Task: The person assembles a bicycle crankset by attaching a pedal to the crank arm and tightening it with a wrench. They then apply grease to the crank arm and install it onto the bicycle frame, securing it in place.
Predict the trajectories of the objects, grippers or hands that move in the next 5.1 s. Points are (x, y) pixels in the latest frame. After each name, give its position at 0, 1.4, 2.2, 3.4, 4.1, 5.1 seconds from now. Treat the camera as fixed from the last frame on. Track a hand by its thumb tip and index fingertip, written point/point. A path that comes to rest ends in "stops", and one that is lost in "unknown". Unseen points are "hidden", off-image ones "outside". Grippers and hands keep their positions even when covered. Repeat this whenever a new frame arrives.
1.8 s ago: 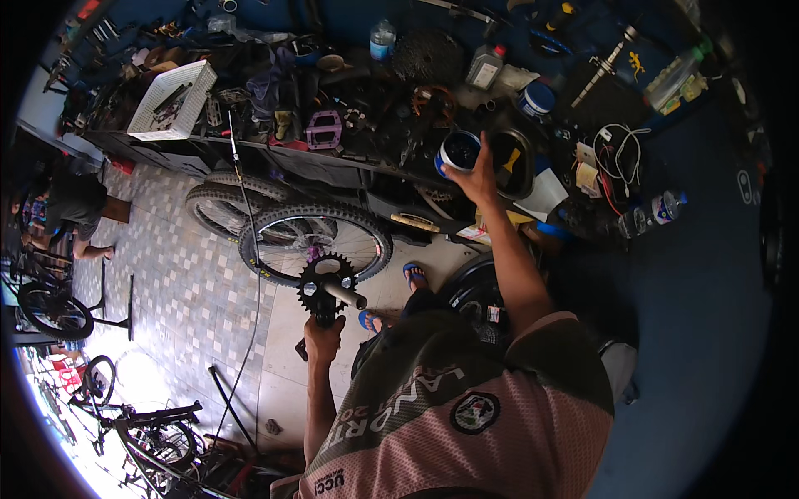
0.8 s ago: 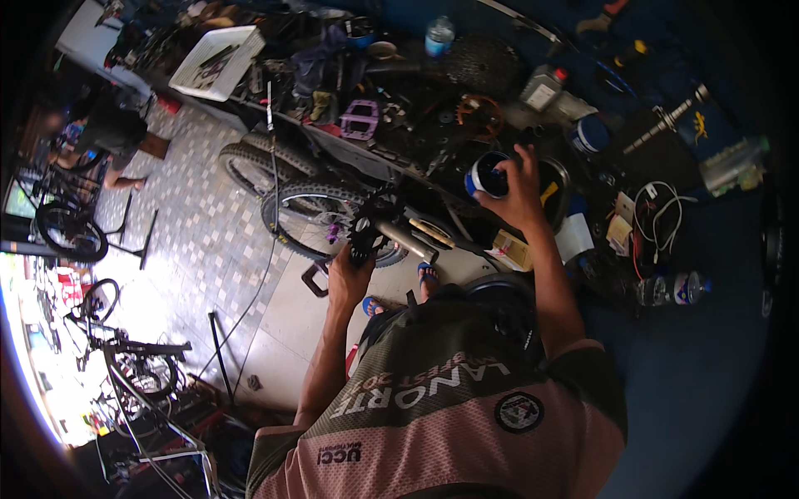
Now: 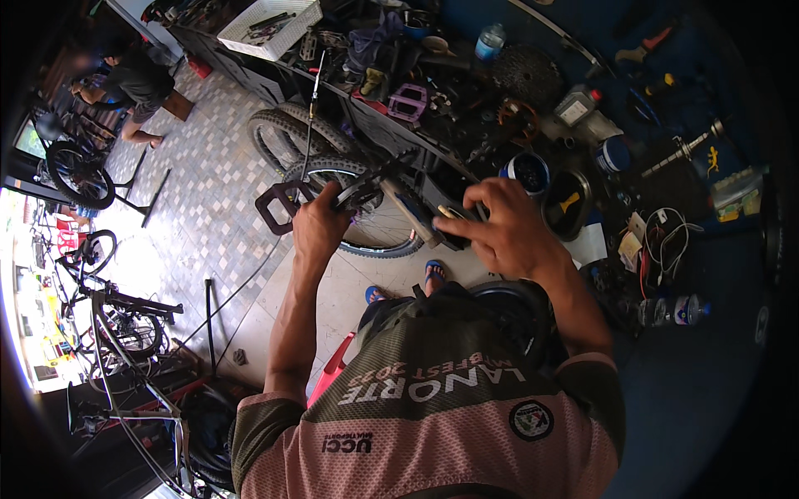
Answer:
black crankset with chainring, spindle and purple pedal: (362, 190) (363, 185) (366, 187) (383, 179) (392, 202) (405, 202)
left hand: (347, 206)/(338, 195) (347, 211)/(336, 186) (352, 213)/(341, 191) (363, 204)/(355, 182) (402, 224)/(401, 224) (423, 228)/(414, 226)
right hand: (473, 231)/(441, 222) (474, 227)/(432, 212) (479, 248)/(442, 245) (470, 227)/(420, 211) (508, 203)/(529, 175) (442, 165)/(415, 148)

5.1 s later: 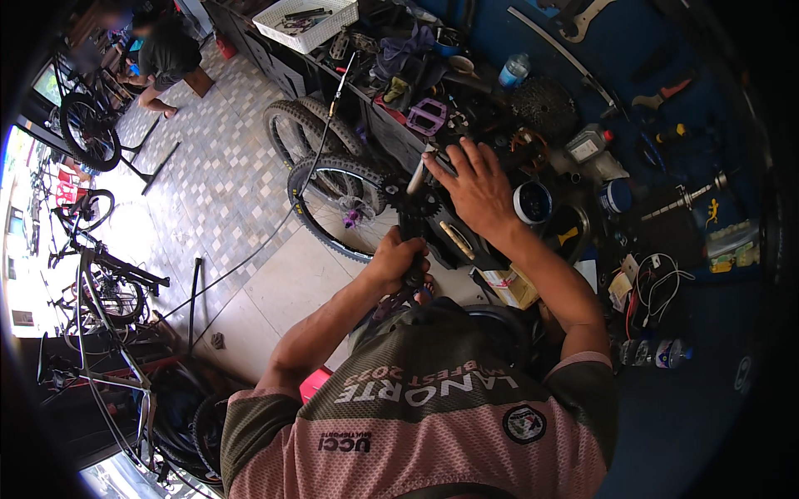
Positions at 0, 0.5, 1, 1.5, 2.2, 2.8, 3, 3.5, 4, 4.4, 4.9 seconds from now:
right hand: (453, 182)/(430, 161) (444, 183)/(424, 162) (457, 184)/(424, 173) (540, 181)/(544, 159) (515, 221)/(531, 198) (418, 216)/(426, 154) (416, 214)/(426, 153) (416, 201)/(418, 139) (434, 203)/(425, 161) (434, 182)/(431, 150) (452, 156)/(408, 164)

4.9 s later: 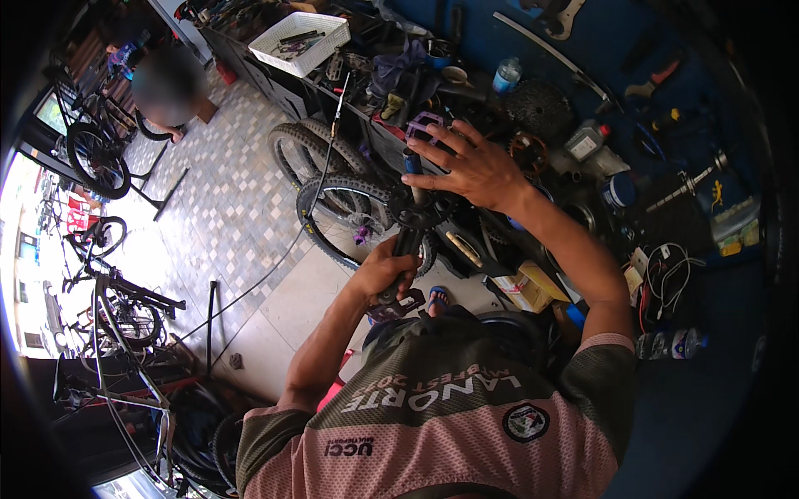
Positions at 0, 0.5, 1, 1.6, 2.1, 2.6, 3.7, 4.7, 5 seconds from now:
black crankset with chainring, spindle and purple pedal: (413, 220) (393, 204) (383, 206) (383, 201) (374, 200) (359, 198) (372, 200) (344, 194) (345, 190)
left hand: (420, 262)/(413, 254) (416, 247)/(413, 235) (405, 237)/(403, 229) (409, 241)/(405, 239) (401, 233)/(395, 229) (400, 220)/(393, 228) (398, 225)/(394, 226) (391, 220)/(385, 226) (392, 215)/(387, 219)
right hand: (448, 167)/(405, 180) (424, 251)/(411, 191) (385, 274)/(373, 213) (401, 255)/(381, 200) (394, 280)/(392, 201) (375, 297)/(381, 213) (413, 284)/(399, 217) (367, 304)/(358, 221) (358, 301)/(347, 228)

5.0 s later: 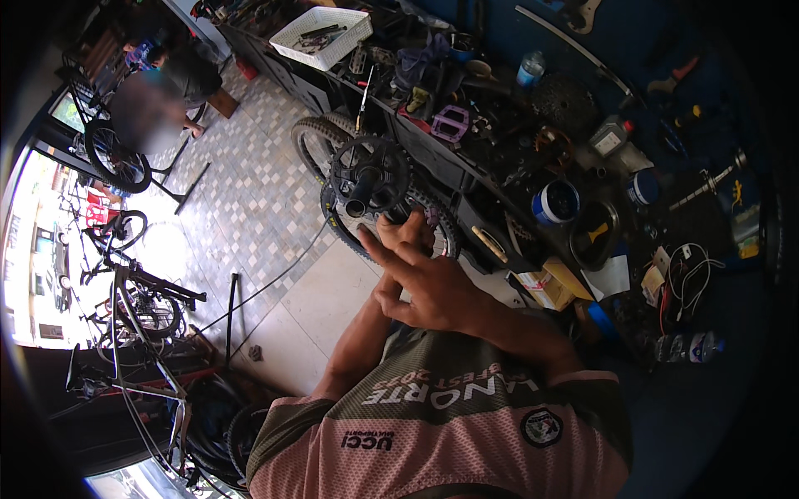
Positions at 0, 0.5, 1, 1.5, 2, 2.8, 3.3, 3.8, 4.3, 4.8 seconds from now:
black crankset with chainring, spindle and purple pedal: (371, 182) (376, 185) (360, 187) (318, 213) (269, 249) (253, 327) (246, 340) (224, 352) (181, 360) (174, 372)
left hand: (419, 207)/(414, 211) (418, 208)/(411, 207) (397, 213)/(400, 213) (353, 235)/(347, 228) (304, 260)/(298, 263) (282, 332)/(278, 339) (276, 334)/(275, 343) (244, 344)/(249, 351) (198, 372)/(203, 376) (190, 384)/(196, 390)
right hand: (385, 293)/(376, 218) (398, 259)/(404, 184) (380, 276)/(382, 191) (332, 270)/(334, 203) (342, 205)/(343, 161) (427, 47)/(436, 45) (421, 46)/(427, 40) (262, 150)/(257, 134) (192, 361)/(191, 360) (167, 372)/(176, 375)

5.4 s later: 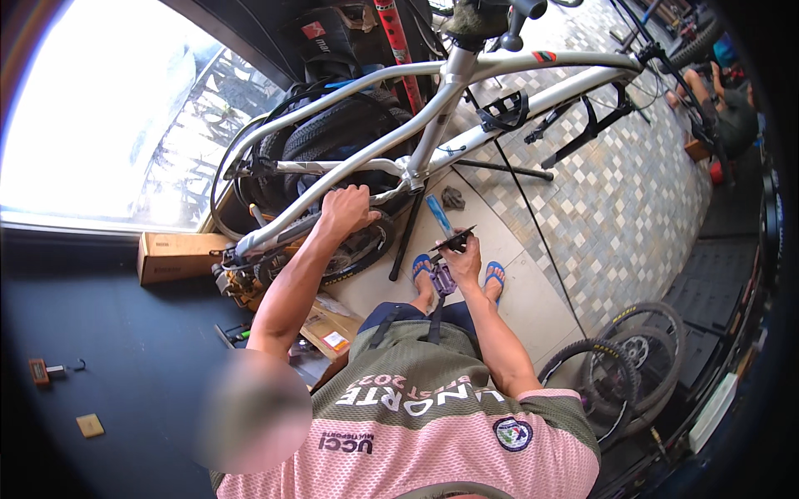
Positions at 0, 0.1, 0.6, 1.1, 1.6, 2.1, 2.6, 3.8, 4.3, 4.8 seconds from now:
black crankset with chainring, spindle and purple pedal: (451, 242) (443, 242) (424, 237) (428, 231) (428, 225) (417, 205) (414, 194) (408, 184) stops
left hand: (379, 216)/(361, 200) (377, 217)/(359, 203) (376, 220)/(361, 205) (373, 218)/(361, 207) (365, 206)/(362, 209) (366, 209)/(364, 211) (365, 211)/(364, 210) (373, 212)/(370, 210) (374, 212)/(370, 211) (374, 217)/(370, 217)
right hand: (438, 244)/(458, 232) (431, 242)/(452, 232) (417, 236)/(441, 230) (420, 234)/(443, 224) (419, 229)/(443, 222) (411, 210)/(435, 204) (411, 205)/(433, 200) (480, 195)/(479, 189) (468, 183)/(475, 183) (495, 241)/(500, 244)

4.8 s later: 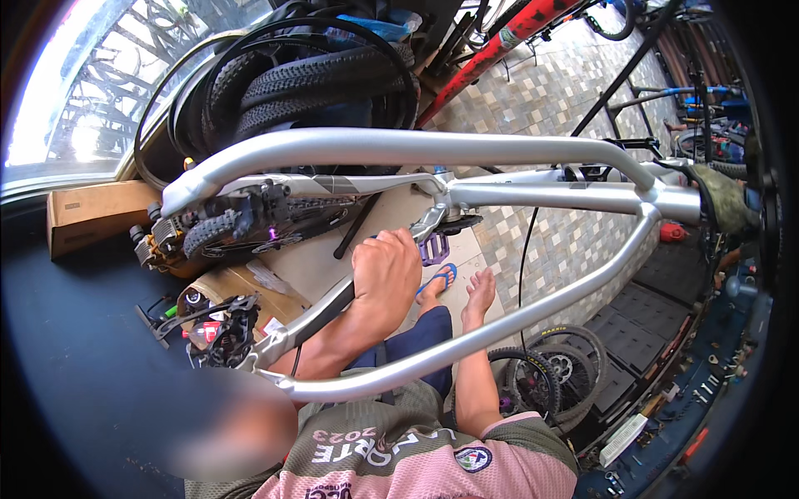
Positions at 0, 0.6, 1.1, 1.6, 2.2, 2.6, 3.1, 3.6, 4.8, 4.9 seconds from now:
black crankset with chainring, spindle and purple pedal: (448, 226) (446, 224) (454, 221) (455, 225) (471, 254) (471, 254) hidden hidden hidden hidden
left hand: (392, 251)/(386, 250) (392, 251)/(385, 253) (391, 249)/(384, 249) (393, 243)/(387, 245) (387, 225)/(380, 196) (494, 395)/(506, 378) (522, 415)/(532, 405) (532, 454)/(539, 450) (612, 435)/(610, 430) (613, 434)/(611, 430)
right hand: (487, 270)/(484, 267) (421, 241)/(425, 235) (436, 232)/(459, 223) (427, 244)/(457, 228) (459, 384)/(461, 383) (446, 415)/(444, 413) (470, 429)/(466, 428) (468, 456)/(462, 455) (526, 454)/(526, 452) (526, 454)/(527, 453)

